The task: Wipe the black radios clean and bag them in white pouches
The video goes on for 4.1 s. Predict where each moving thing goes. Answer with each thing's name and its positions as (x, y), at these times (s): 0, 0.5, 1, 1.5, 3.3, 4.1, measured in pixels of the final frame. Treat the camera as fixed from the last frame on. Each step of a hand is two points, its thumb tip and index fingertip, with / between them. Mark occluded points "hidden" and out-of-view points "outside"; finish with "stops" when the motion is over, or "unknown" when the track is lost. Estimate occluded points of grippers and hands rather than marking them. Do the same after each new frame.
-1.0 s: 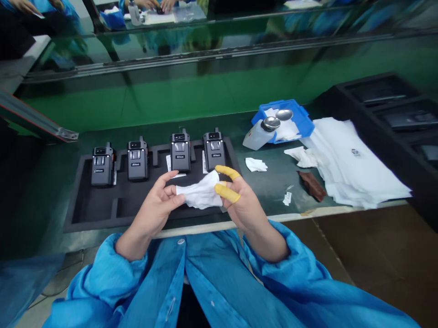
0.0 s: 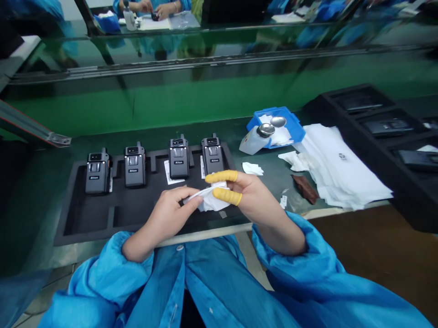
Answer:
crumpled white cloth: (212, 198) (208, 206) (281, 164) (299, 157) hidden (285, 159)
small white wipe: (253, 169) (253, 169) (253, 169) (253, 169) hidden (95, 177)
black radio: (96, 173) (96, 173) (96, 173) (96, 173) (97, 168) (95, 189)
left hand: (203, 198)/(205, 193) (205, 200)/(211, 212) (195, 193)/(195, 198) (191, 195)/(187, 199) (108, 178)/(82, 154) (106, 200)/(96, 175)
right hand: (212, 191)/(207, 180) (212, 193)/(209, 174) (287, 162)/(287, 158) (303, 158)/(302, 151) unknown

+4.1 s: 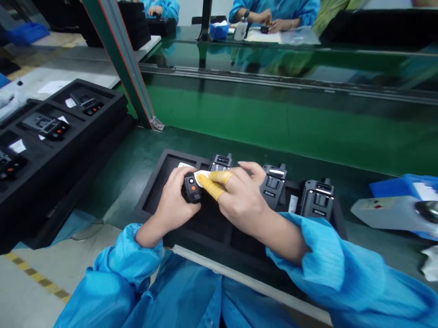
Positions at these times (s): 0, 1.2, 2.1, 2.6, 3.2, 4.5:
small white wipe: (201, 177) (206, 178) (253, 200) (265, 197) (240, 200) (262, 193)
black radio: (192, 187) (188, 187) (182, 171) (180, 164) stops
black radio: (220, 164) (220, 164) (220, 164) (206, 182) (212, 205) (218, 204)
left hand: (191, 199)/(197, 173) (189, 197)/(193, 172) (211, 166)/(196, 143) (230, 196)/(229, 162) (231, 215)/(246, 193) (229, 215)/(244, 192)
right hand: (213, 184)/(198, 183) (226, 183)/(204, 184) (272, 210)/(262, 216) (279, 206)/(266, 205) (268, 209)/(244, 209) (291, 206)/(268, 207)

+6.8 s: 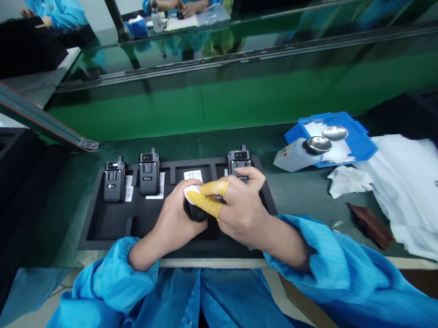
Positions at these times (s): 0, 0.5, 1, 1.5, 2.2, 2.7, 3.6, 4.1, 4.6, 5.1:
small white wipe: (192, 193) (196, 193) (226, 185) (263, 177) (274, 176) (277, 171) (245, 188) (251, 188) (274, 184) (271, 190)
black radio: (195, 206) (196, 207) (197, 208) (197, 173) (197, 168) stops
black radio: (240, 166) (240, 166) (240, 166) (240, 166) (239, 179) (239, 190) (235, 206) (236, 205) (240, 204) (238, 202)
left hand: (201, 214)/(203, 188) (202, 214)/(203, 187) (200, 215)/(203, 190) (205, 164)/(185, 139) (262, 173)/(252, 136) (239, 207)/(247, 167) (240, 211)/(252, 187) (240, 210)/(251, 183) (241, 209)/(253, 183) (243, 207)/(252, 181)
right hand: (219, 195)/(196, 199) (223, 196)/(200, 198) (247, 193)/(232, 199) (278, 189)/(264, 187) (281, 183)/(271, 177) (289, 183)/(279, 171) (279, 199)/(249, 199) (285, 196)/(253, 193) (303, 197)/(270, 191) (300, 199)/(266, 194)

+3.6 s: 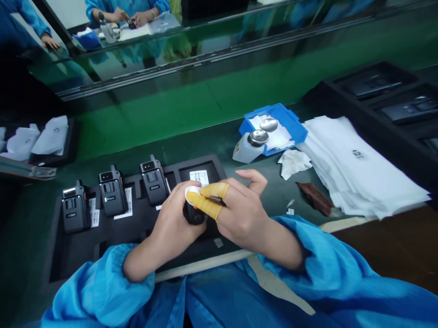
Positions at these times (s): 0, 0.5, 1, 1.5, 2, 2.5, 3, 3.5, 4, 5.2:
small white wipe: (192, 193) (195, 193) (217, 184) (217, 189) (273, 154) (256, 136) (197, 156) (193, 160) (191, 159) (186, 160)
black radio: (194, 210) (194, 208) (198, 207) (196, 205) (195, 188) (199, 181) (195, 175) stops
left hand: (198, 214)/(202, 189) (198, 213)/(200, 186) (199, 211)/(202, 186) (200, 210)/(202, 184) (206, 188)/(199, 164) (205, 167)/(187, 151) (209, 222)/(204, 199) (204, 220)/(204, 199) stops
right hand: (218, 198)/(198, 203) (221, 195)/(198, 196) (239, 192)/(215, 191) (240, 193)/(213, 194) (283, 165)/(268, 155) (273, 138)/(260, 143) (208, 157)/(199, 160) (200, 162)/(198, 167) (201, 161)/(201, 171) (197, 160)/(196, 165)

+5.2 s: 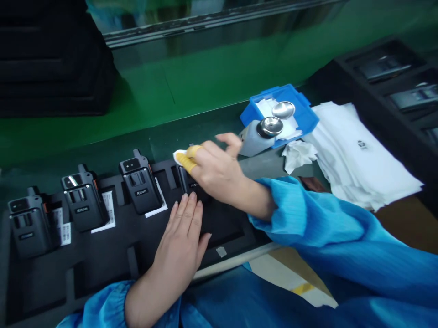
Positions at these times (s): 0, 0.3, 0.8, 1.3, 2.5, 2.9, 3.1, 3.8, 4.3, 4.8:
small white wipe: (179, 157) (204, 154) (188, 185) (198, 182) (144, 157) (129, 169) (128, 166) (134, 164) (139, 163) (130, 160)
left hand: (203, 228)/(203, 202) (202, 229)/(205, 202) (205, 232)/(208, 210) (204, 232)/(210, 208) (156, 230)/(160, 208) (156, 231)/(161, 208) (155, 231)/(161, 209) stops
right hand: (193, 156)/(192, 162) (214, 155)/(210, 165) (202, 190)/(201, 197) (207, 189)/(206, 194) (155, 160)/(150, 161) (136, 168)/(142, 173) (135, 165)/(140, 170) (138, 166)/(146, 169) (146, 162)/(147, 166) (138, 164)/(143, 169)

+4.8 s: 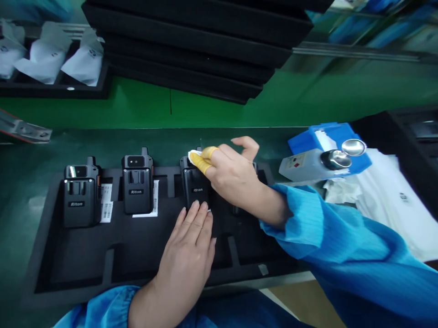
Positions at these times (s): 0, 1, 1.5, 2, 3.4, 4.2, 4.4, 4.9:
small white wipe: (194, 156) (189, 157) (203, 160) (197, 155) (216, 186) (314, 156) (400, 141) (338, 158)
right hand: (206, 161)/(200, 167) (203, 159)/(198, 167) (218, 161)/(209, 165) (208, 161)/(200, 163) (232, 193)/(222, 193) (336, 175)/(311, 163) (400, 156)/(381, 157) (347, 161)/(338, 165)

